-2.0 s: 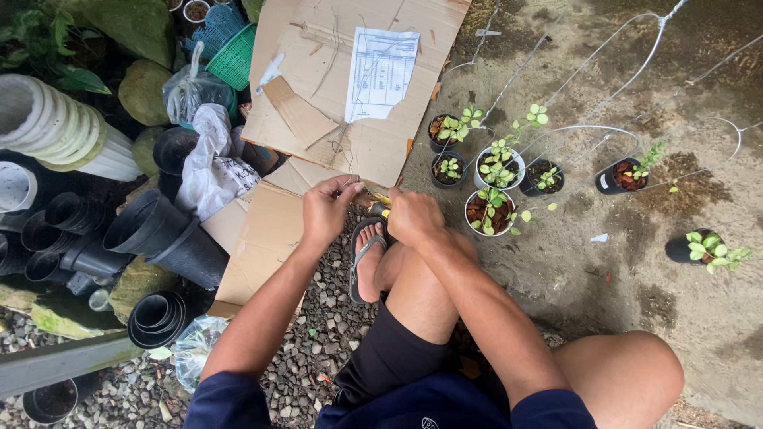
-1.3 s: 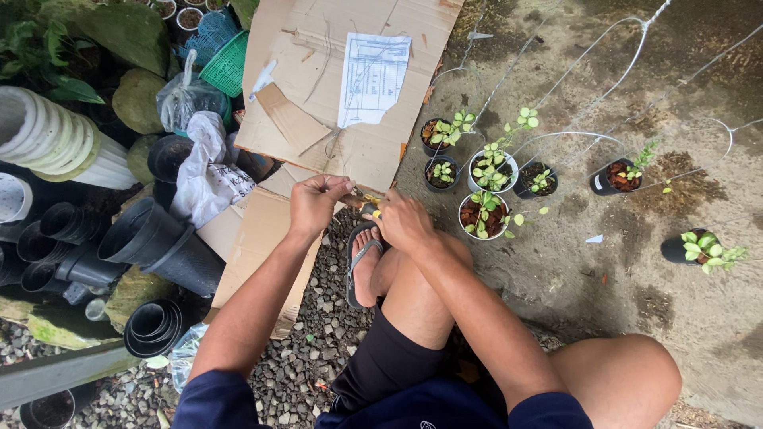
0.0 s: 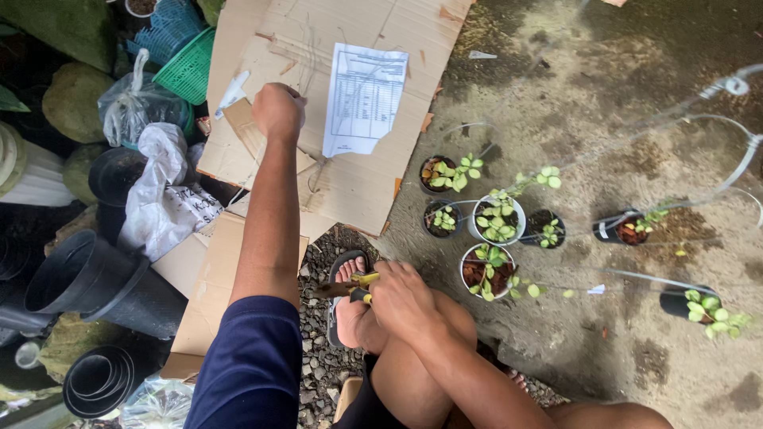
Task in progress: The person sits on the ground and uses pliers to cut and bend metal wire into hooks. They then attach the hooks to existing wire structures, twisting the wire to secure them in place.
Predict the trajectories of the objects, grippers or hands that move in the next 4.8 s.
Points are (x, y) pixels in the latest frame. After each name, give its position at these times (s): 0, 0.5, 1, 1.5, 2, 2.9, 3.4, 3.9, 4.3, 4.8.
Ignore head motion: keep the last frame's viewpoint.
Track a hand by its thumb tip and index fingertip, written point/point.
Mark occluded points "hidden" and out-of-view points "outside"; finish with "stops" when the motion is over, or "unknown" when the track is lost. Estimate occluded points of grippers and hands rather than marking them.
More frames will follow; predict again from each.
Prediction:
yellow and black pliers: (354, 286) (345, 272) (357, 279) (599, 407) (671, 322) outside stops
metal wire hook: hidden hidden hidden hidden (717, 319) outside outside outside outside outside
left hand: (305, 102)/(297, 101) (324, 97)/(297, 85) (315, 85)/(309, 76) (502, 280)/(543, 262) (694, 310)/outside outside outside outside outside outside
right hand: (381, 294)/(383, 293) (381, 298)/(383, 289) (373, 277)/(372, 266) (547, 386)/(559, 367) (628, 326)/(657, 316) outside outside outside outside outside

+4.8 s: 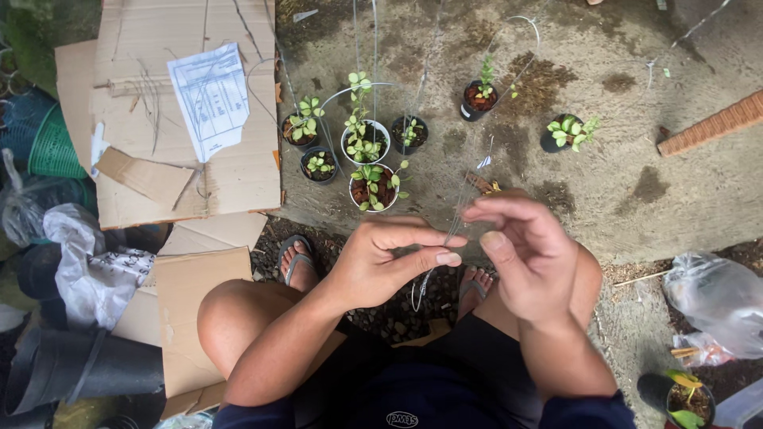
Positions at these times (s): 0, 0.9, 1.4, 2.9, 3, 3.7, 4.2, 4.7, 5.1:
metal wire hook: (448, 238) (467, 200) (465, 228) (467, 230) (463, 229) (461, 233) (465, 254) (457, 282) (464, 262)
left hand: (446, 259)/(459, 241) (441, 225)/(463, 241) (436, 240)/(454, 271) (424, 244)/(438, 239) (420, 244)/(439, 247) (419, 242)/(434, 258) (414, 256)/(434, 258) (404, 280)/(416, 302) (413, 265)/(425, 286)
right hand: (485, 235)/(489, 203) (497, 203)/(519, 185) (496, 222)/(494, 199) (514, 229)/(508, 224) (507, 232)/(499, 219) (524, 240)/(502, 227) (511, 253)/(501, 249) (516, 303)/(495, 288) (512, 275)/(507, 258)

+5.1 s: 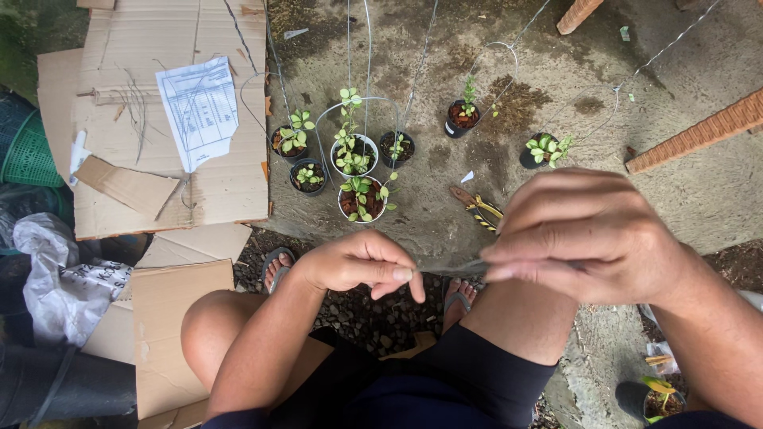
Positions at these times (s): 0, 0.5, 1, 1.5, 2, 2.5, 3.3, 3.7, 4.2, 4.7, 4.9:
metal wire hook: (455, 268) (460, 214) (473, 249) (461, 262) (455, 247) (453, 232) (450, 218) (453, 227) (465, 259) (454, 213) (463, 240)
left hand: (405, 274)/(417, 294) (431, 239)/(447, 243) (426, 272)/(434, 302) (424, 284)/(430, 313) (429, 270)/(442, 297) (427, 263)/(444, 284) (426, 253)/(445, 273) (429, 260)/(447, 280) (431, 281)/(440, 311) (429, 255)/(448, 263) (428, 273)/(442, 297)
right hand: (503, 278)/(498, 263) (514, 195)/(517, 190) (555, 241)/(552, 236) (519, 256)/(523, 227) (494, 214)/(501, 199) (486, 191)/(499, 180) (494, 158)/(495, 154) (498, 176)/(502, 152) (537, 215)/(520, 211) (490, 154)/(495, 152) (518, 190)/(505, 176)

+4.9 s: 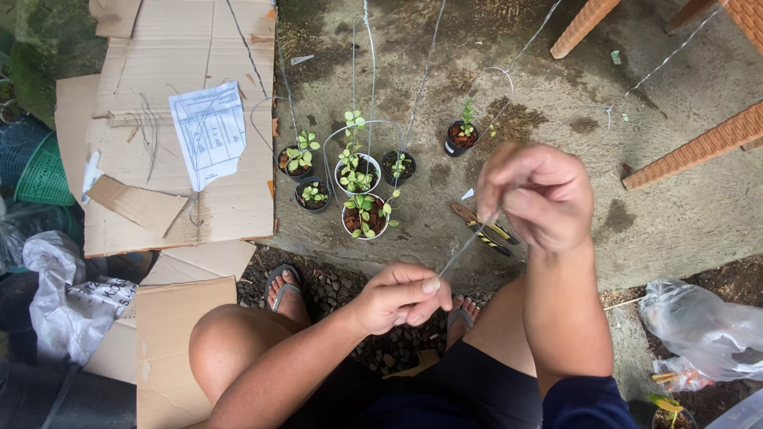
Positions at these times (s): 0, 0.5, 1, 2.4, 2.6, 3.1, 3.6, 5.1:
metal wire hook: (463, 248) (466, 242) (463, 217) (466, 198) (480, 203) (483, 227) (425, 237) (391, 232)
left hand: (430, 281)/(444, 305) (436, 283)/(448, 305) (436, 260)/(454, 270) (442, 250)/(451, 227) (439, 258)/(446, 239) (437, 259)/(428, 227) (410, 248)/(394, 208) (389, 236)/(398, 218)
right hand: (512, 197)/(499, 185) (504, 177)/(498, 175) (499, 157)/(503, 151) (562, 125)/(551, 129) (582, 121)/(564, 131) (628, 171)/(616, 182) (536, 226)/(538, 219) (404, 283)/(388, 282)

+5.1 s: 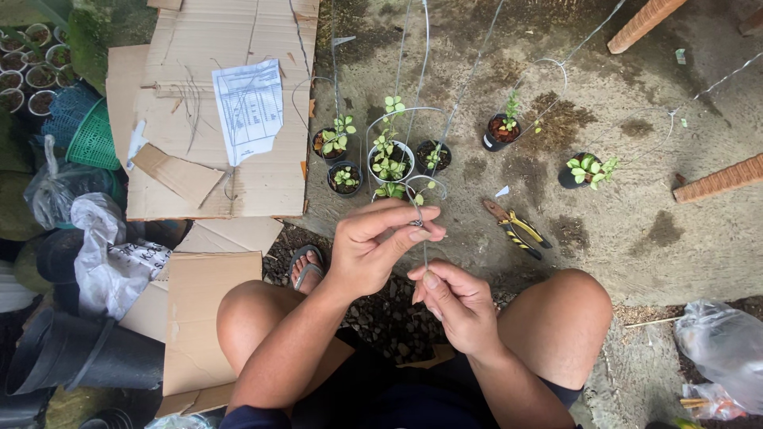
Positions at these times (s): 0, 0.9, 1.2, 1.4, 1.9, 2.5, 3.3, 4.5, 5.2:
metal wire hook: (422, 226) (431, 223) (436, 223) (442, 230) (453, 255) (444, 268) (453, 230) (466, 209) (472, 219)
left hand: (420, 231)/(431, 213) (429, 226)/(440, 210) (438, 235)/(448, 226) (445, 243)/(453, 229) (445, 272)/(454, 259) (441, 275)/(454, 280) (433, 231)/(451, 247) (447, 227)/(470, 220) (462, 240)/(472, 219)
right hand: (429, 279)/(413, 276) (432, 272)/(413, 262) (429, 268)/(414, 269) (457, 262)/(449, 236) (474, 220)/(467, 199) (472, 225)/(465, 216) (469, 214)/(470, 206) (524, 244)/(534, 218) (509, 236)/(531, 228)

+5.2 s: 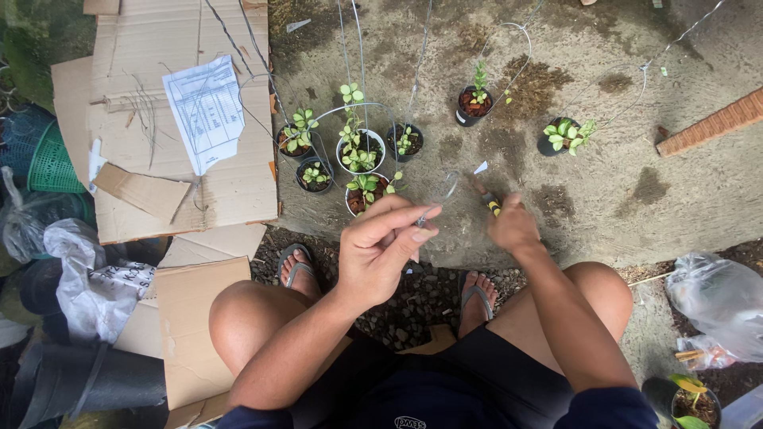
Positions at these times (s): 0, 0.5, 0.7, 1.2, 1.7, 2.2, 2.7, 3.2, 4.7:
yellow and black pliers: (491, 203) (534, 238) (526, 244) (521, 253) (526, 261) (519, 256) (519, 191) (500, 187) (475, 216)
metal wire hook: (432, 210) (481, 248) (485, 252) (496, 269) (497, 270) (486, 265) (439, 203) (427, 202) (427, 194)
left hand: (423, 232)/(432, 210) (460, 268)/(469, 244) (460, 270)/(469, 246) (466, 282)/(476, 258) (465, 292)/(477, 269) (463, 282)/(474, 264) (426, 225)/(450, 214) (418, 223)/(440, 209) (421, 218)/(436, 203)
right hand: (491, 211)/(513, 201) (527, 249)/(534, 231) (531, 249)/(535, 234) (528, 252)/(538, 241) (534, 263)/(541, 246) (527, 251)/(532, 244) (506, 216)/(515, 199) (493, 206)/(508, 192) (470, 166)/(473, 156)

